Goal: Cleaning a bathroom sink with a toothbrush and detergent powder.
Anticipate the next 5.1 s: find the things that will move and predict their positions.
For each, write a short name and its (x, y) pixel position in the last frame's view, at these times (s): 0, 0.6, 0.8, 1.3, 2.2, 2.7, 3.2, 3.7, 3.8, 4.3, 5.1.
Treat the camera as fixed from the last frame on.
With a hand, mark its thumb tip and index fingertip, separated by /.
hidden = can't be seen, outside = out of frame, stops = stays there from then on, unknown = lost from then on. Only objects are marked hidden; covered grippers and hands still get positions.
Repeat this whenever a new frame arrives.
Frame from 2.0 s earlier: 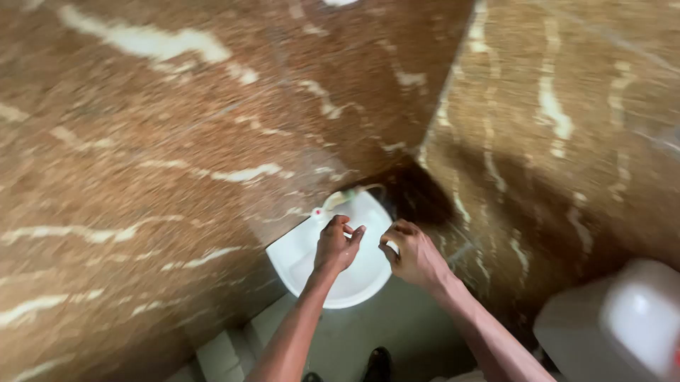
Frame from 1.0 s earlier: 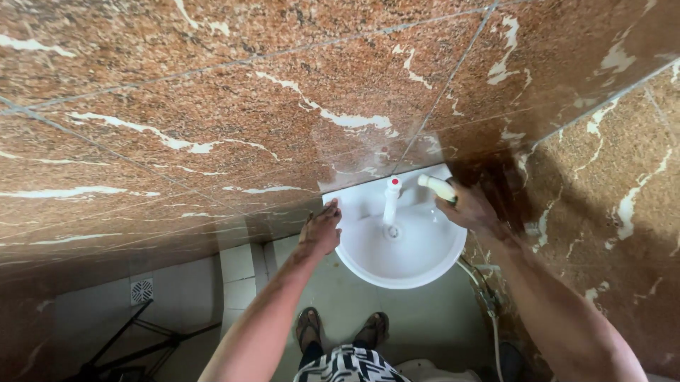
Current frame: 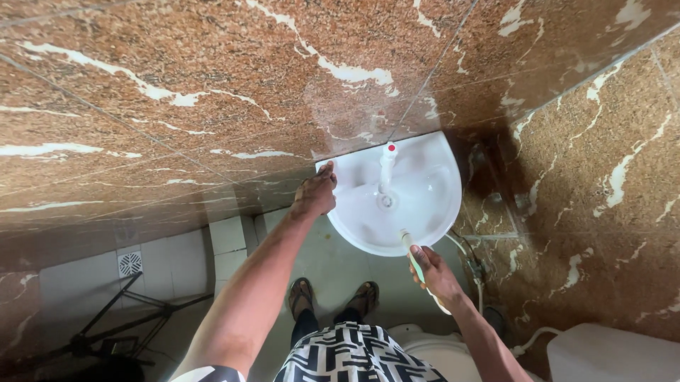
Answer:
white and green handheld bidet sprayer: (416, 265) (386, 265) (370, 251) (367, 243) (385, 246) (414, 247) (451, 220) (464, 217) (464, 216) (464, 207) (403, 218)
left hand: (332, 197)/(334, 172) (327, 191)/(333, 169) (329, 181)/(329, 160) (325, 184)/(330, 161) (324, 186)/(328, 159) (326, 183)/(327, 158) (324, 184)/(326, 157) (321, 189)/(330, 164) (322, 187)/(327, 158) (321, 186)/(327, 159) (317, 188)/(331, 162)
right hand: (412, 248)/(406, 261) (380, 249)/(378, 264) (366, 241)/(366, 257) (362, 232)/(366, 253) (379, 239)/(384, 259) (410, 238)/(415, 262) (447, 209)/(453, 237) (457, 192)/(460, 225) (457, 190)/(456, 220) (462, 183)/(456, 204) (400, 210)/(397, 227)

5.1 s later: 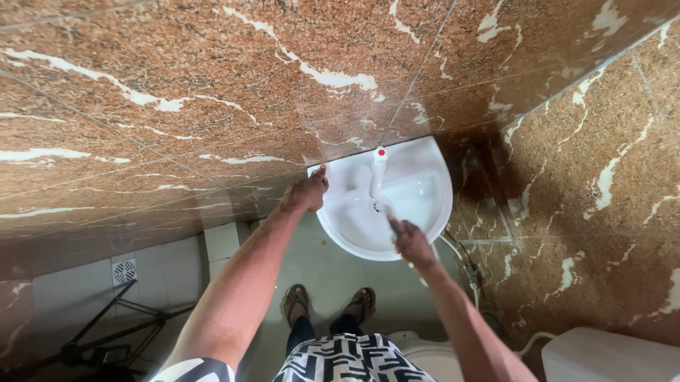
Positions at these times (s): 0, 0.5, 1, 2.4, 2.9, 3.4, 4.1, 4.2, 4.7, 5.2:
white and green handheld bidet sprayer: (395, 227) (384, 238) (355, 242) (384, 236) (421, 239) (402, 258) (401, 252) (415, 251) (447, 261) (433, 262)
left hand: (311, 197)/(325, 172) (312, 202)/(328, 176) (314, 201)/(331, 176) (313, 203)/(330, 180) (317, 198)/(330, 172) (319, 192)/(329, 175) (314, 202)/(328, 176) (315, 204)/(329, 177) (418, 243)/(405, 233) (405, 242)/(395, 234)
right hand: (393, 219)/(390, 237) (378, 232)/(382, 254) (351, 238)/(358, 259) (380, 232)/(381, 252) (416, 231)/(418, 256) (398, 252)/(400, 272) (395, 246)/(396, 270) (412, 246)/(412, 272) (446, 246)/(438, 263) (428, 248)/(426, 267)

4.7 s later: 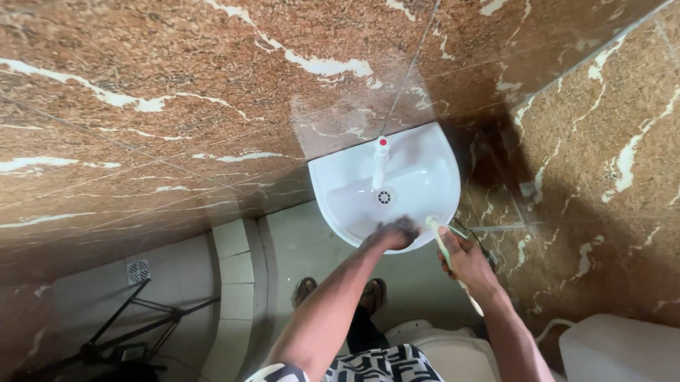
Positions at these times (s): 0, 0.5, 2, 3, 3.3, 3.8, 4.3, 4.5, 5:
white and green handheld bidet sprayer: (444, 247) (428, 249) (451, 240) (445, 235) (433, 246) (436, 235) (454, 235) (444, 236) (440, 164)
left hand: (416, 231)/(403, 222) (403, 230)/(393, 223) (419, 223)/(410, 209) (392, 266)/(371, 242) (401, 262)/(368, 238) (401, 245)/(359, 228) (399, 228)/(362, 211) (426, 226)/(406, 229) (391, 236)/(370, 242)
right hand: (442, 232)/(435, 249) (423, 235)/(422, 254) (446, 217)/(441, 237) (434, 213)/(433, 235) (421, 223)/(424, 245) (430, 215)/(431, 240) (450, 211)/(442, 232) (437, 215)/(432, 235) (445, 182)/(455, 167)

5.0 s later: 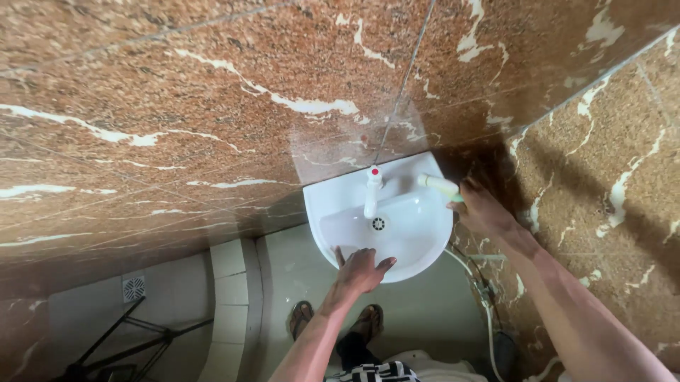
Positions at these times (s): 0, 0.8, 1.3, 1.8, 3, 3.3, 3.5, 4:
white and green handheld bidet sprayer: (444, 189) (386, 155) (398, 150) (400, 185) stops
pink and white toothbrush: hidden hidden hidden hidden (481, 187) (487, 178) (491, 186) (497, 181)
left hand: (393, 257)/(373, 262) (386, 266)/(368, 264) (383, 270)/(363, 258) (382, 267)/(365, 252) (431, 205)/(428, 217) (428, 201)/(423, 217) (426, 203)/(424, 216) (416, 209)/(414, 218)
right hand: (450, 205)/(460, 191) (406, 174)/(401, 161) (414, 167)/(415, 156) (409, 165)/(416, 153) (490, 187)/(485, 187) (502, 189)/(494, 182) (510, 194)/(496, 185) (544, 194)/(536, 184)

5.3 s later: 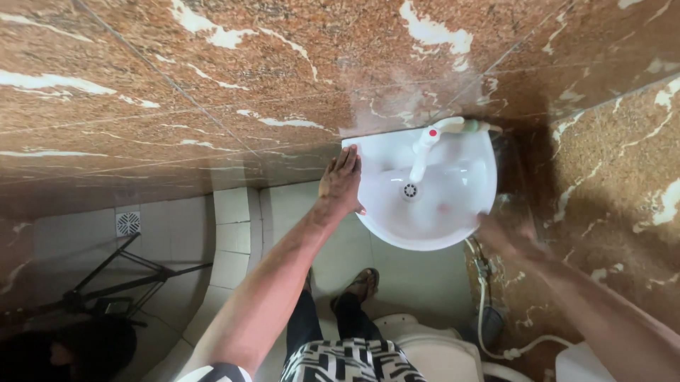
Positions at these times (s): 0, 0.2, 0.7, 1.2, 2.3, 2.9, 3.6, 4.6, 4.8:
pink and white toothbrush: (463, 214) (428, 234) (431, 209) (425, 199) (418, 195) (408, 195) (426, 179) stops
right hand: (463, 214)/(466, 222) (456, 250)/(459, 250) (439, 225)/(441, 225) (425, 216)/(427, 218) (429, 220)/(432, 221) (418, 218)/(424, 219) (440, 180)/(439, 185) (437, 185)/(429, 186) (430, 185)/(430, 185)

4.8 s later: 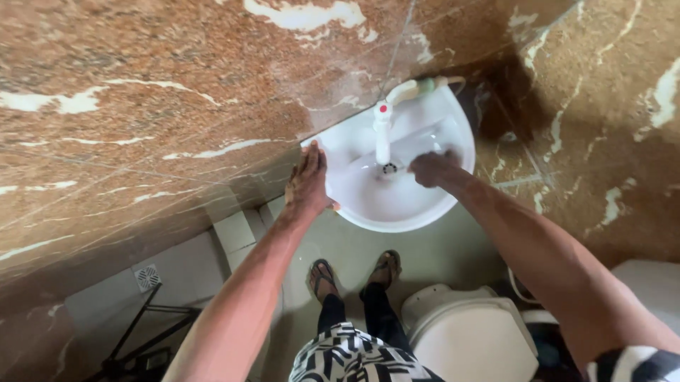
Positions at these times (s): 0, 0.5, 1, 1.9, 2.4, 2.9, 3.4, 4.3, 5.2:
right hand: (413, 176)/(413, 175) (424, 167)/(413, 165) (418, 170)/(409, 168) (412, 169)/(405, 172) (416, 178)/(405, 178) (415, 172)/(405, 172) (417, 167)/(408, 165) (417, 166)/(407, 166) (416, 177)/(418, 177)

